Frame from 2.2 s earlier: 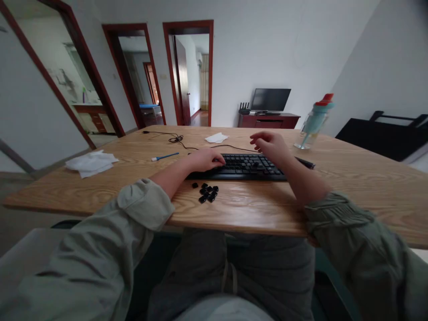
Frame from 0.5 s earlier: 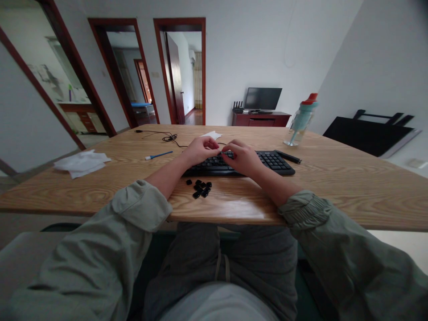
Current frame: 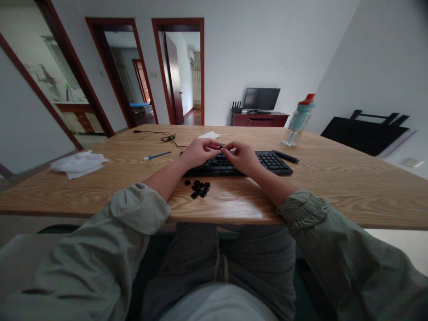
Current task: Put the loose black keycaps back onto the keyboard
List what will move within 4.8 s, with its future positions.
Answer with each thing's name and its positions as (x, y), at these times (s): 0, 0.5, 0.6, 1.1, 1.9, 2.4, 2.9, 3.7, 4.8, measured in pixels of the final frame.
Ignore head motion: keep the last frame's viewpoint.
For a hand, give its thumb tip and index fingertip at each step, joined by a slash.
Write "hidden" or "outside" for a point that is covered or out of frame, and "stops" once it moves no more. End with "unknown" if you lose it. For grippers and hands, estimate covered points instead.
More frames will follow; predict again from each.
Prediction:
black keycap: (222, 147) (211, 159) (211, 161) stops
left hand: (222, 154)/(221, 148) (213, 162)/(214, 157) (211, 164)/(212, 161) (211, 164)/(211, 165) (212, 164)/(212, 164) (211, 165)/(213, 167) (207, 165)/(216, 166) (212, 166)/(213, 166) (211, 165)/(213, 162)
right hand: (223, 150)/(223, 152) (229, 155)/(224, 154) (229, 158)/(224, 157) (230, 156)/(226, 155) (229, 156)/(228, 159) stops

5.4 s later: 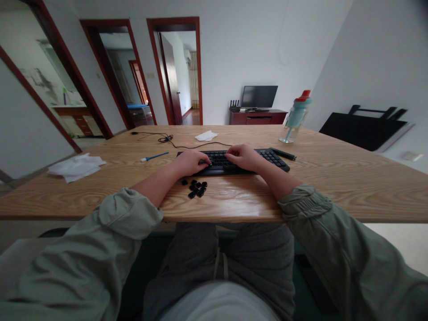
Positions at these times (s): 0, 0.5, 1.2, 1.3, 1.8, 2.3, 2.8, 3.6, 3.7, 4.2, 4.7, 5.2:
black keycap: (185, 182) (185, 182) (185, 182) (185, 182) (185, 182) (185, 182) (185, 182) (185, 182) (185, 182) (183, 182) (200, 163) (215, 146)
left hand: (207, 165)/(209, 164) (208, 165)/(209, 164) (208, 164)/(210, 164) (209, 164)/(210, 165) (208, 164)/(210, 164) (209, 165)/(208, 168) (210, 165)/(208, 168) (201, 164)/(210, 166) (199, 162)/(211, 164) (187, 144)/(198, 143) (189, 144)/(196, 142) (215, 152)/(218, 145)
right hand: (226, 156)/(227, 160) (227, 156)/(227, 160) (227, 156)/(227, 160) (227, 157)/(227, 160) (221, 172)/(216, 173) (221, 172)/(216, 174) (219, 172)/(216, 172) (221, 169)/(216, 169) (219, 170)/(215, 170) (179, 185)/(185, 183) (201, 157)/(198, 156) (215, 147)/(219, 146)

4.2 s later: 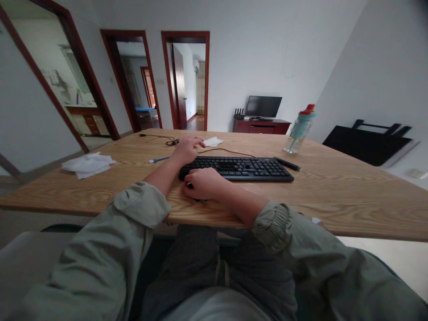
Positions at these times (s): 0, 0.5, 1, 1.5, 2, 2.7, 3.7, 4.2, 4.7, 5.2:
black keycap: (189, 185) (207, 168) (222, 152) (220, 151) (220, 154) (220, 155) (220, 155) (219, 163) (219, 167) (220, 168)
left hand: (195, 149)/(205, 148) (197, 149)/(204, 147) (222, 158)/(225, 152) (218, 155)/(221, 150) (219, 156)/(218, 148) (218, 160)/(220, 154) (222, 157)/(220, 157) (218, 166)/(220, 165) (216, 169)/(220, 168) (213, 169)/(220, 169)
right hand: (186, 187)/(191, 186) (209, 162)/(206, 161) (223, 153)/(225, 153) (220, 156)/(223, 156) (224, 158)/(222, 154) (222, 157)/(220, 155) (221, 155)/(218, 154) (222, 165)/(219, 165) (225, 170)/(221, 170) (224, 170)/(222, 170)

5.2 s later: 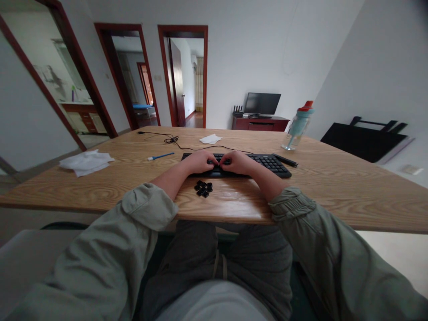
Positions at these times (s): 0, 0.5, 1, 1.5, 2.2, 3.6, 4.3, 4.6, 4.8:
black keycap: hidden hidden hidden hidden hidden (210, 184) (211, 181) (220, 158) (221, 157)
left hand: (212, 166)/(219, 166) (211, 163)/(216, 162) (210, 163)/(217, 164) (212, 168)/(220, 168) (209, 164)/(221, 165) (210, 192)/(208, 183) (212, 186)/(212, 184) (220, 161)/(222, 160) (221, 160)/(221, 156)
right hand: (223, 167)/(220, 167) (223, 167)/(219, 166) (223, 167)/(219, 167) (225, 171)/(219, 170) (244, 150)/(239, 150) (244, 158)/(241, 157) (244, 159)/(242, 161) (232, 161)/(227, 156) (224, 164)/(218, 155)

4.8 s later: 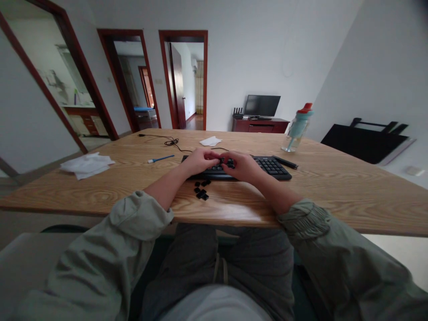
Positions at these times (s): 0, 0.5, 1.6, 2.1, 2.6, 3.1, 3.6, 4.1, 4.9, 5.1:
left hand: (221, 163)/(222, 159) (222, 162)/(223, 156) (219, 165)/(222, 163) (218, 165)/(220, 165) (219, 165)/(221, 164) (219, 165)/(222, 165) (218, 166)/(222, 165) (217, 170)/(221, 171) (216, 166)/(224, 168) (208, 155)/(216, 152)
right hand: (225, 167)/(218, 158) (223, 163)/(223, 159) (221, 164)/(221, 165) (239, 149)/(236, 151) (238, 151)/(236, 152) (239, 152)/(236, 153) (238, 153)/(236, 154) (239, 155)/(237, 156) (227, 162)/(225, 164) (207, 189)/(207, 185)

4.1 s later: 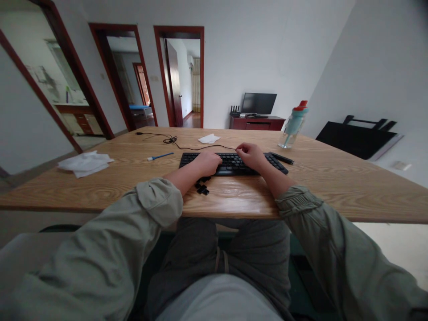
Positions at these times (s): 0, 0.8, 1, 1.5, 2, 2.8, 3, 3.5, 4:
black keycap: (206, 178) (206, 178) (206, 179) (220, 154) (223, 152) (223, 151) (223, 152) (217, 155) (217, 159)
left hand: (216, 165)/(219, 167) (215, 162)/(222, 164) (207, 151)/(214, 149) (213, 154)/(220, 150) (221, 154)/(226, 149) (223, 153)/(227, 150) (223, 154)/(228, 151) (217, 157)/(217, 156) (218, 158)/(218, 159)
right hand: (237, 151)/(235, 152) (225, 158)/(224, 159) (207, 183)/(206, 180) (222, 155)/(219, 156) (226, 154)/(223, 150) (224, 150)/(225, 151) (224, 150)/(225, 152) (229, 150)/(228, 151) (229, 151)/(227, 152)

